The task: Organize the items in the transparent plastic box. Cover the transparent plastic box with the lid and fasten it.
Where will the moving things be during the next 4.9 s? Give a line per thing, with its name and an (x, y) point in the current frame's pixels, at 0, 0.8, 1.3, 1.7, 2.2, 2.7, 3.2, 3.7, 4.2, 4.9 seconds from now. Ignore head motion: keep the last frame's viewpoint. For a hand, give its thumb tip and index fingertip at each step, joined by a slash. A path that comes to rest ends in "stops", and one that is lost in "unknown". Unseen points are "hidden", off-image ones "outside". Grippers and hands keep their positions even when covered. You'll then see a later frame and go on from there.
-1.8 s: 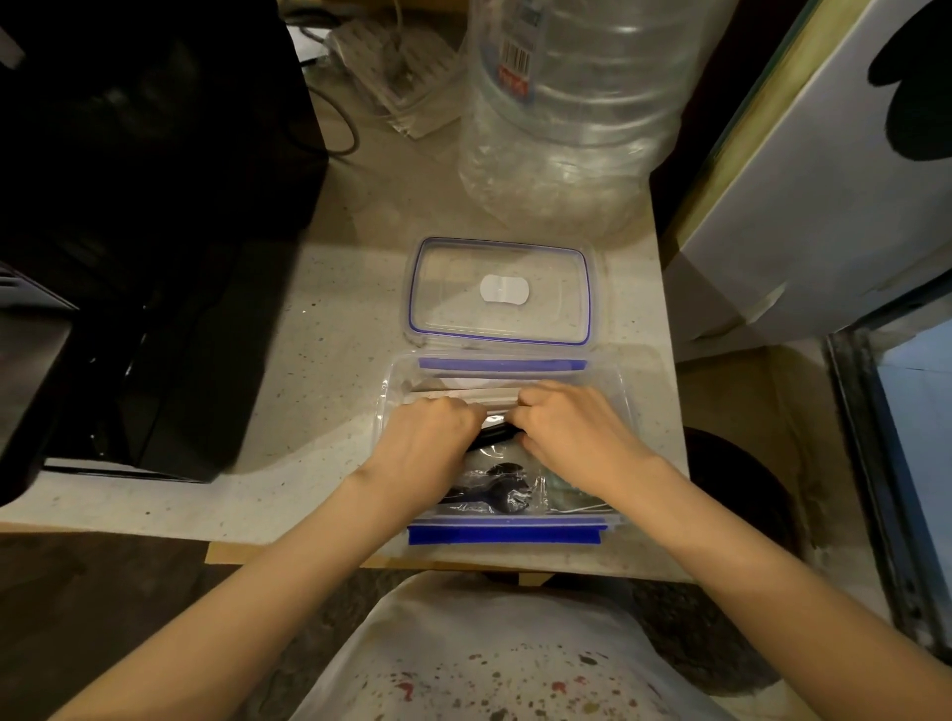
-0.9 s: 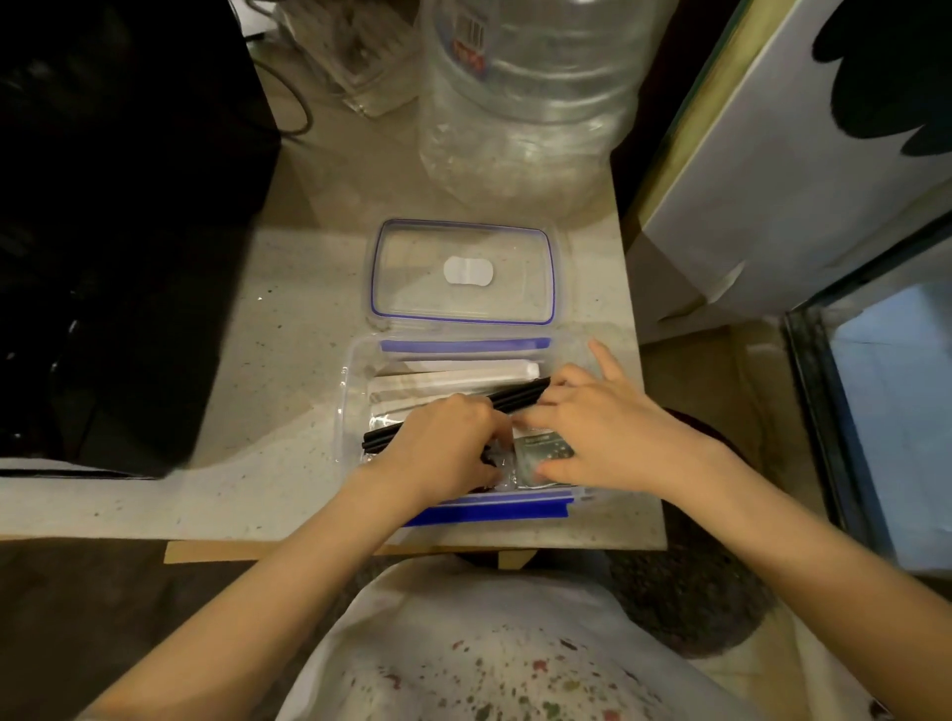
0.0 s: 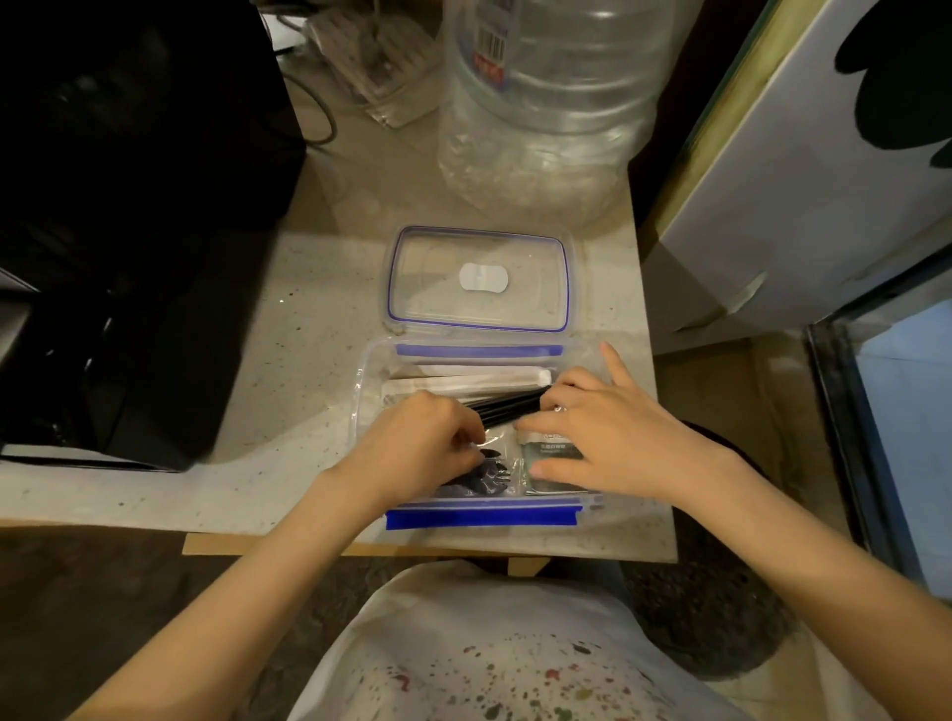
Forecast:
clear lid with blue seal: (482, 278) (482, 278) (482, 278) (482, 278) (482, 278) (482, 278) (482, 278) (505, 230) (483, 370) (479, 400)
left hand: (484, 450)/(489, 436) (429, 410)/(438, 398) (424, 385)/(425, 376) (421, 383)/(431, 366) (413, 375)/(422, 364) (417, 261)/(426, 266) (390, 267)/(385, 270) (365, 243)/(377, 239) (370, 394)/(347, 347) (368, 411)/(349, 363)
right hand: (523, 459)/(503, 414) (541, 409)/(532, 397) (546, 413)/(526, 395) (520, 411)/(520, 402) (524, 379)/(512, 379) (586, 293)/(577, 286) (581, 288)/(577, 304) (637, 257)/(621, 261) (587, 359)/(600, 335) (588, 396)/(610, 364)

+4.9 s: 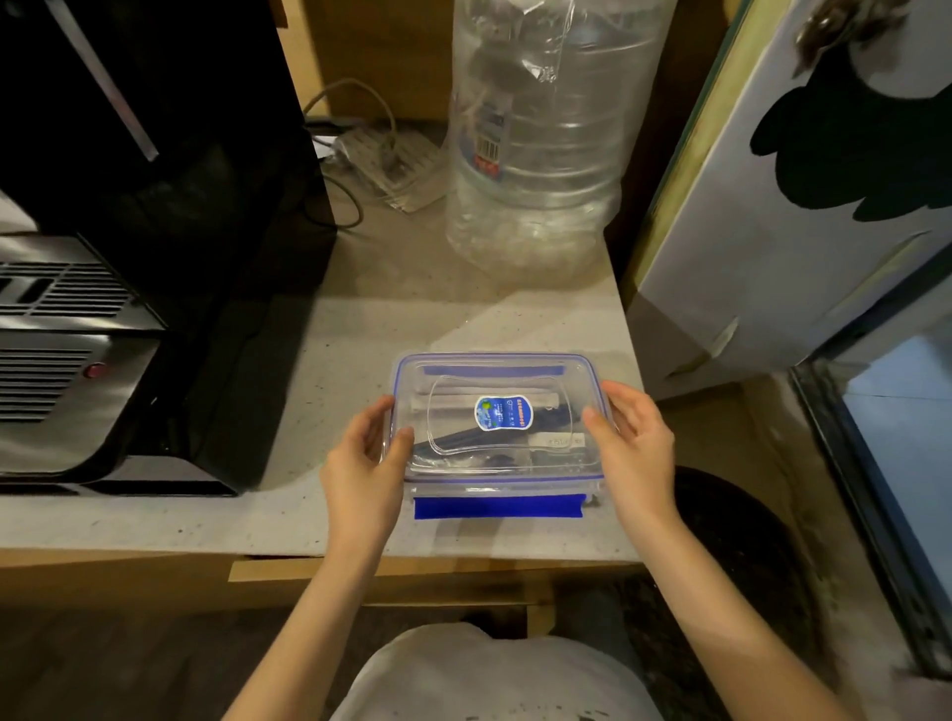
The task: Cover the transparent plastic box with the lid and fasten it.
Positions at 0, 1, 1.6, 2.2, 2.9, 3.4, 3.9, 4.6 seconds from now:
transparent plastic box with blue latches: (497, 443) (497, 443) (497, 443) (497, 443) (501, 425) (502, 422) (500, 414) (504, 363)
clear lid with blue seal: (498, 415) (498, 409) (498, 410) (499, 410) (503, 414) (502, 412) (502, 403) (503, 344)
white paper-wrapped straws: (483, 400) (483, 400) (483, 400) hidden hidden hidden hidden (537, 361)
bunch of black straws: (494, 434) (494, 434) (494, 434) (494, 434) (492, 431) (491, 430) (489, 420) (505, 368)
black sporks in clear wrappers: (469, 464) hidden hidden hidden hidden hidden hidden (463, 353)
left hand: (405, 428)/(387, 389) (478, 517)/(479, 437) (486, 489)/(480, 447) (490, 457)/(478, 421) (474, 356)/(445, 348) (475, 352)/(452, 332) (481, 347)/(452, 300) (479, 471)/(448, 338)
right hand: (590, 407)/(605, 381) (506, 530)/(516, 449) (518, 492)/(517, 446) (523, 446)/(526, 418) (515, 359)/(534, 337) (516, 352)/(521, 331) (521, 346)/(532, 335) (567, 358)/(572, 351)

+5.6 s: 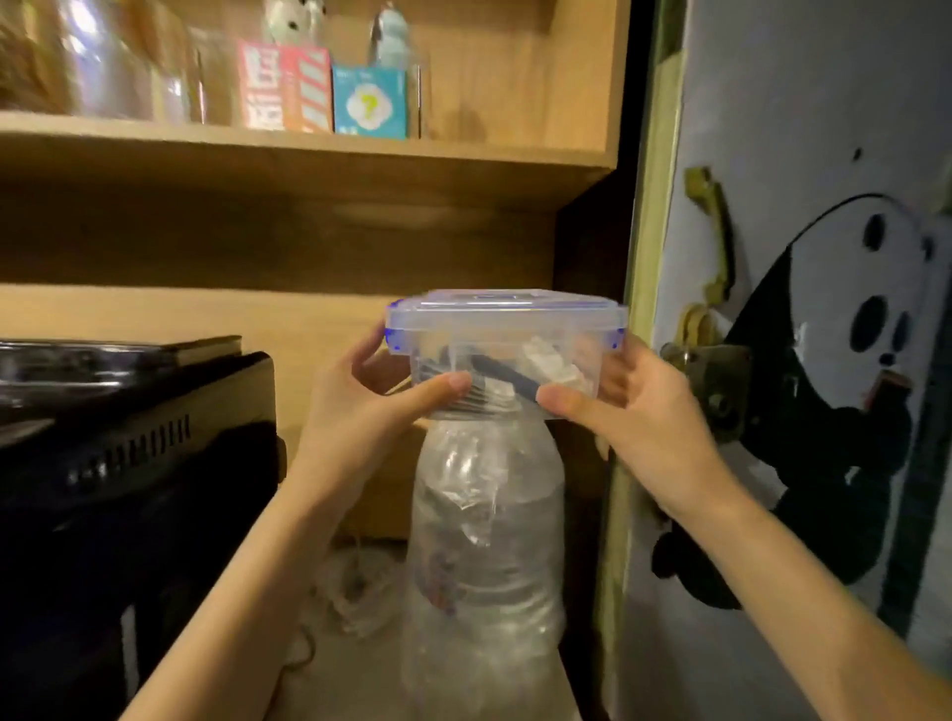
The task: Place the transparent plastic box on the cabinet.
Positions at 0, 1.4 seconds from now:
transparent plastic box with blue latches: (506, 361) (520, 95)
clear lid with blue seal: (506, 305) (524, 43)
left hand: (464, 390)/(441, 314) (493, 90)/(486, 89)
right hand: (545, 404)/(560, 318) (541, 91)/(580, 63)

